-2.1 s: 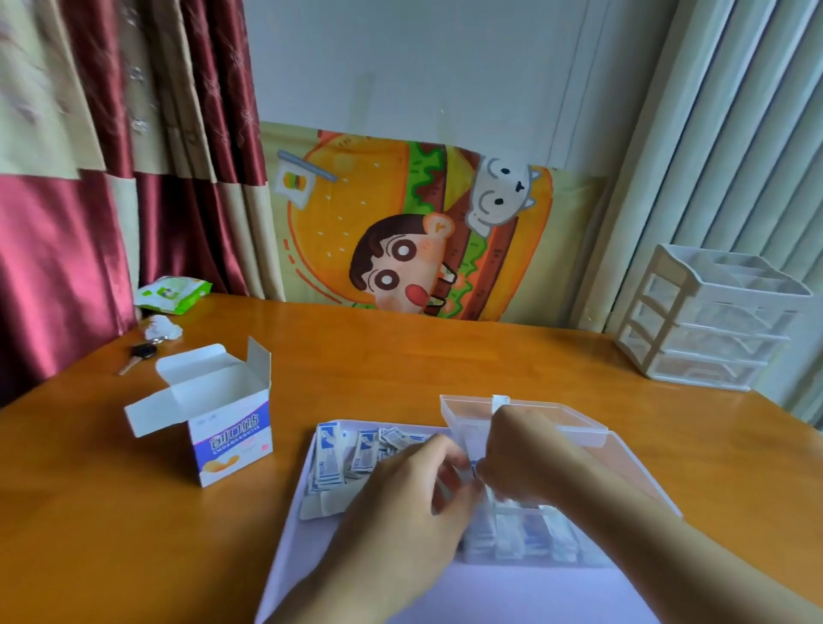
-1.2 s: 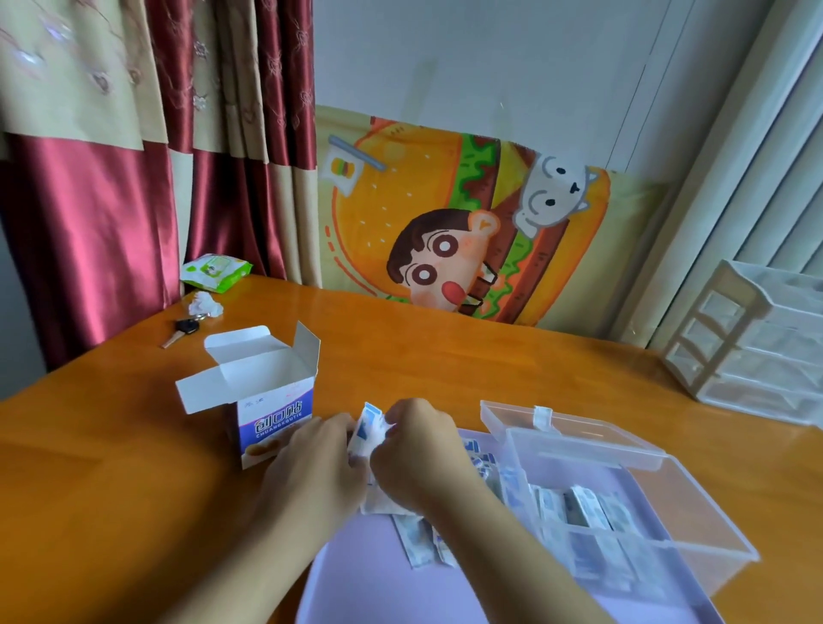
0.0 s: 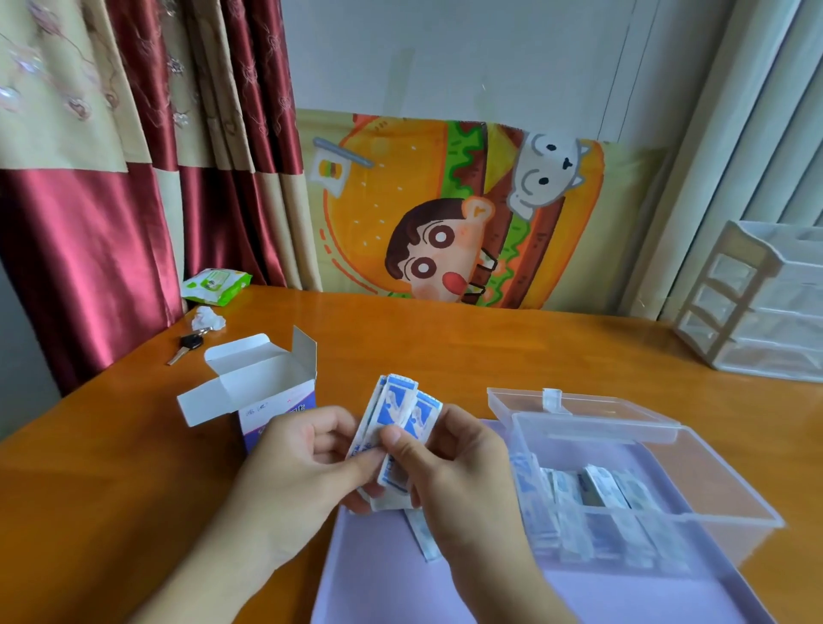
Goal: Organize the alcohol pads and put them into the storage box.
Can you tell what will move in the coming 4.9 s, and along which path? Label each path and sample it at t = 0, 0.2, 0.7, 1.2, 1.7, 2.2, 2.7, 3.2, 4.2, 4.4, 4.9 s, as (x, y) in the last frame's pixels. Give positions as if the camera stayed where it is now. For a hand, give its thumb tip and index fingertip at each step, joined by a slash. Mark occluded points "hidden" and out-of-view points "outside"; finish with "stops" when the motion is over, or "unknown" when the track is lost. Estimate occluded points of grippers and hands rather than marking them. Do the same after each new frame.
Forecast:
stack of blue and white alcohol pads: (397, 427) (398, 425) (402, 427) (386, 428) (389, 425) (391, 429) (391, 443) (310, 417) (328, 403) (359, 428) (364, 428)
left hand: (391, 452)/(378, 450) (387, 447)/(374, 446) (360, 417)/(375, 425) (371, 426)/(373, 424) (359, 415)/(376, 423) (361, 425)/(383, 434) (390, 437)/(412, 453) (317, 413)/(336, 405) (342, 394)/(365, 416) (365, 421)/(373, 425) (374, 431)/(372, 415)
right hand: (389, 433)/(397, 431) (397, 427)/(390, 420) (406, 426)/(397, 424) (391, 433)/(397, 430) (404, 430)/(390, 429) (430, 409)/(399, 434) (412, 418)/(395, 470) (409, 448)/(400, 422) (378, 430)/(380, 436) (385, 440)/(387, 441) (391, 433)/(389, 445)

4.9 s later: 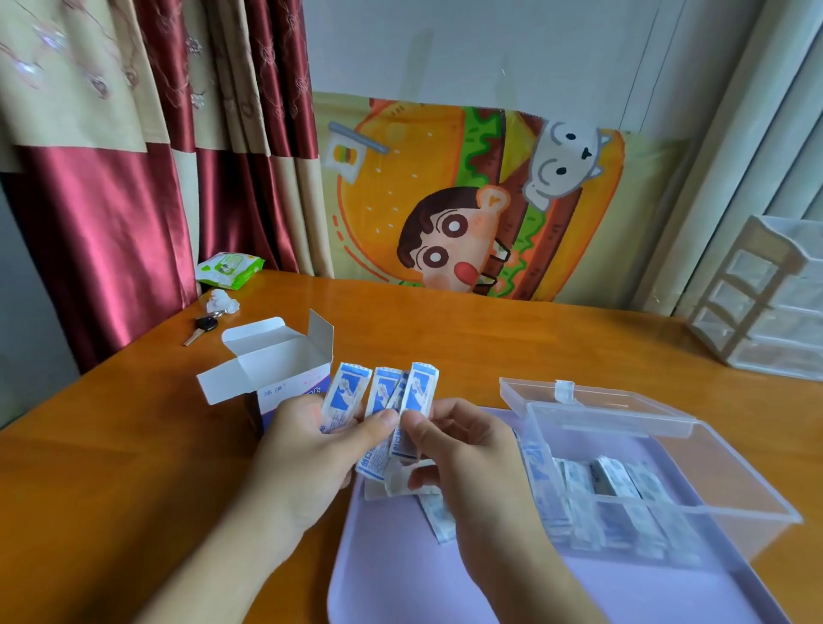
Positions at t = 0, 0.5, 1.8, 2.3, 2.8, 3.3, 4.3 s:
stack of blue and white alcohol pads: (381, 412) (389, 415) (392, 420) (393, 424) (363, 405) (345, 418) (348, 430)
left hand: (392, 414)/(389, 399) (381, 406)/(389, 406) (392, 404)/(411, 414) (396, 389)/(413, 408) unknown
right hand: (408, 417)/(406, 429) (421, 413)/(408, 420) (414, 418)/(395, 422) (400, 419)/(391, 435) (331, 504)/(381, 367) (421, 449)/(422, 390) (420, 433)/(404, 445)

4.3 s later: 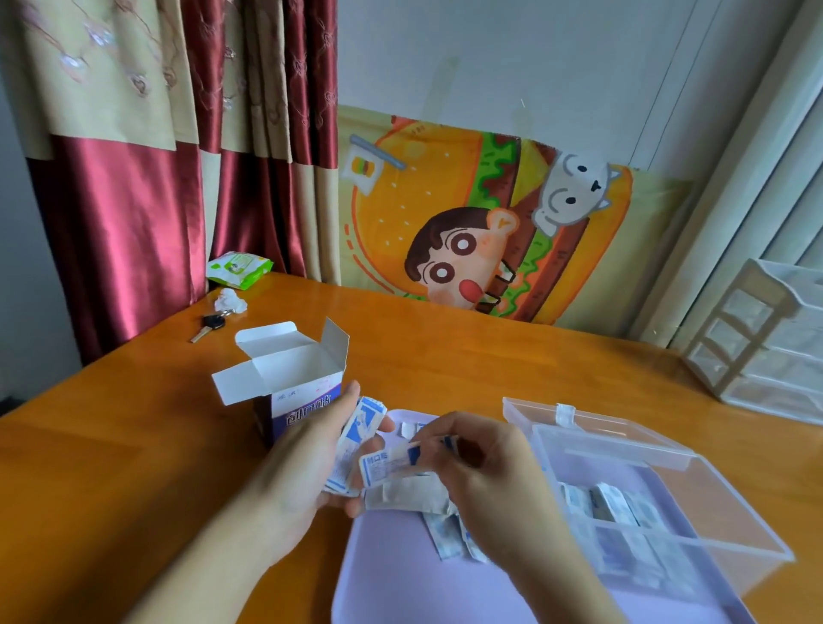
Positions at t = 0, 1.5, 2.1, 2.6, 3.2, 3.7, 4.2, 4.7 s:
stack of blue and white alcohol pads: (356, 440) (351, 431) (363, 438) (370, 447) (372, 438) (414, 439) stops
left hand: (346, 382)/(379, 440) (358, 407)/(381, 422) (364, 374)/(404, 439) (396, 398)/(412, 434) (393, 401)/(402, 436) (409, 413)/(431, 431) (417, 439)/(441, 447) (410, 433)/(426, 427)
right hand: (432, 448)/(417, 459) (460, 425)/(435, 440) (436, 446)/(437, 453) (445, 451)/(448, 458) (432, 454)/(438, 476) (429, 445)/(432, 485) (437, 445)/(442, 463) (443, 438)/(444, 455)

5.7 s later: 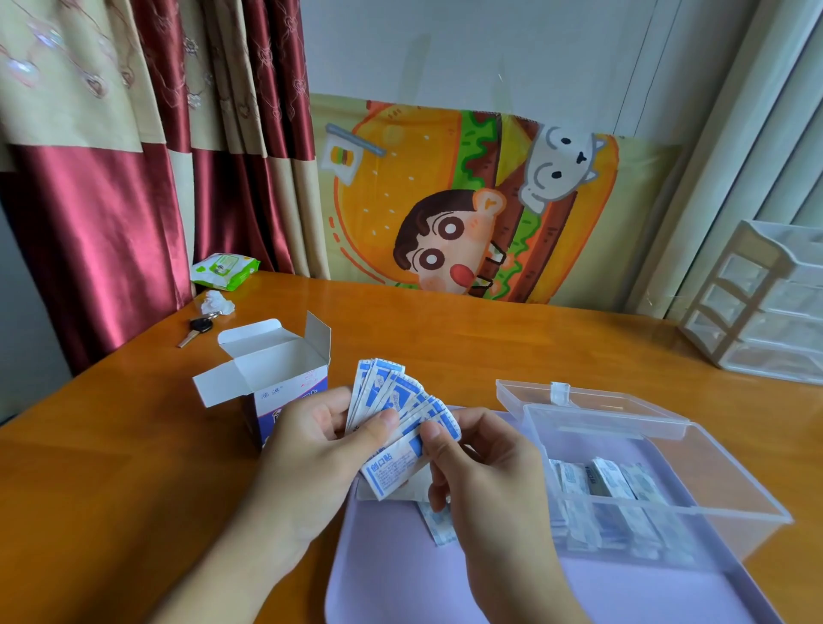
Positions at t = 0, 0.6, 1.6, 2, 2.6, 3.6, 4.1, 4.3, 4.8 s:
stack of blue and white alcohol pads: (397, 422) (398, 422) (394, 421) (392, 427) (405, 432) (408, 438) (365, 418) (331, 398) (338, 401)
left hand: (391, 415)/(396, 399) (393, 417)/(392, 397) (400, 412)/(394, 396) (395, 420)/(395, 405) (390, 408)/(406, 414) (402, 412)/(419, 419) (373, 426)/(389, 436) (336, 386)/(355, 413) (341, 388)/(362, 409)
right hand: (426, 425)/(425, 441) (429, 428)/(431, 432) (425, 424)/(414, 442) (423, 423)/(416, 442) (428, 424)/(420, 444) (424, 424)/(413, 437) (400, 451)/(384, 420) (381, 481)/(360, 474) (436, 424)/(441, 419)

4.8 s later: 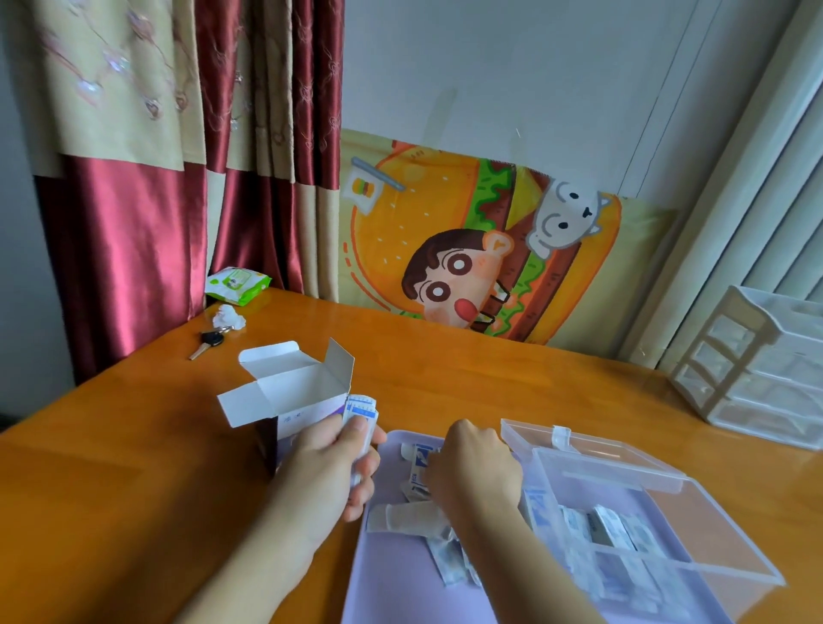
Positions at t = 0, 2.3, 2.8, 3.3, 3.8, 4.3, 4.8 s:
stack of blue and white alcohol pads: (359, 431) (453, 462) (462, 481) (463, 484) (464, 487) (505, 489) (512, 474)
left hand: (364, 418)/(381, 441) (423, 447)/(416, 459) (431, 455)/(457, 468) unknown
right hand: (447, 459)/(452, 456) (603, 462)/(570, 444) (613, 503)/(616, 515) (589, 496)/(589, 504) (691, 493)/(676, 499) (537, 480)/(523, 482) (440, 440)/(436, 481)

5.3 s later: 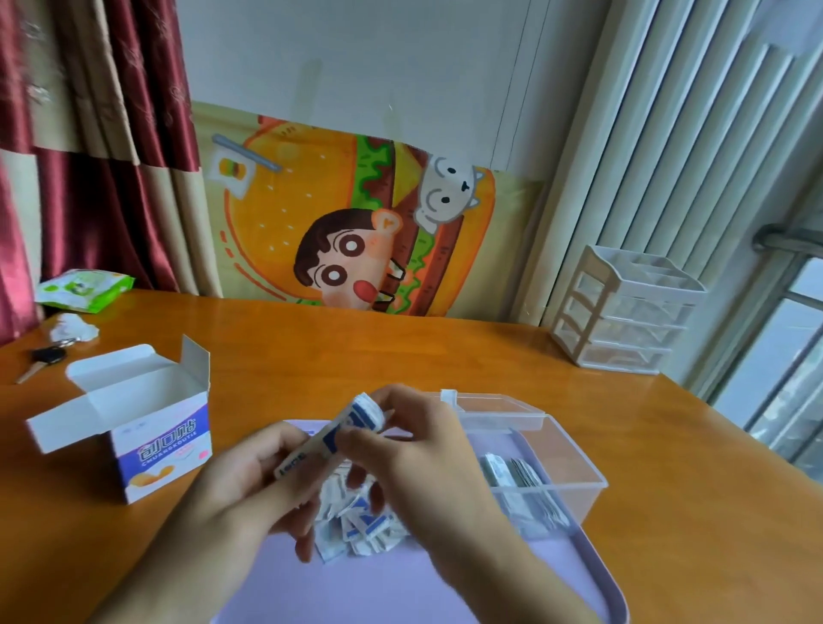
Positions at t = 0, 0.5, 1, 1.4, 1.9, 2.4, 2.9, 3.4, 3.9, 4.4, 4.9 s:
stack of blue and white alcohol pads: (331, 441) (334, 493) (486, 441) (465, 464) (468, 489) (467, 502) (468, 504) (469, 490) stops
left hand: (347, 458)/(350, 465) (342, 467)/(333, 481) (351, 500)/(338, 485) (349, 492)/(342, 491) (331, 500)/(341, 487) (333, 502)/(344, 492) (335, 504)/(344, 494) (353, 527)/(342, 495) (354, 503)/(347, 503) (363, 521)/(350, 506) (347, 532)/(350, 504)
right hand: (345, 443)/(348, 442) (326, 484)/(361, 502) (485, 436)/(488, 444) (467, 475)/(486, 478) (483, 455)/(495, 469) (448, 482)/(479, 484) (458, 478)/(480, 483) (550, 445)/(546, 457) (523, 468)/(531, 469) (525, 465)/(532, 458) (517, 460)/(536, 471)

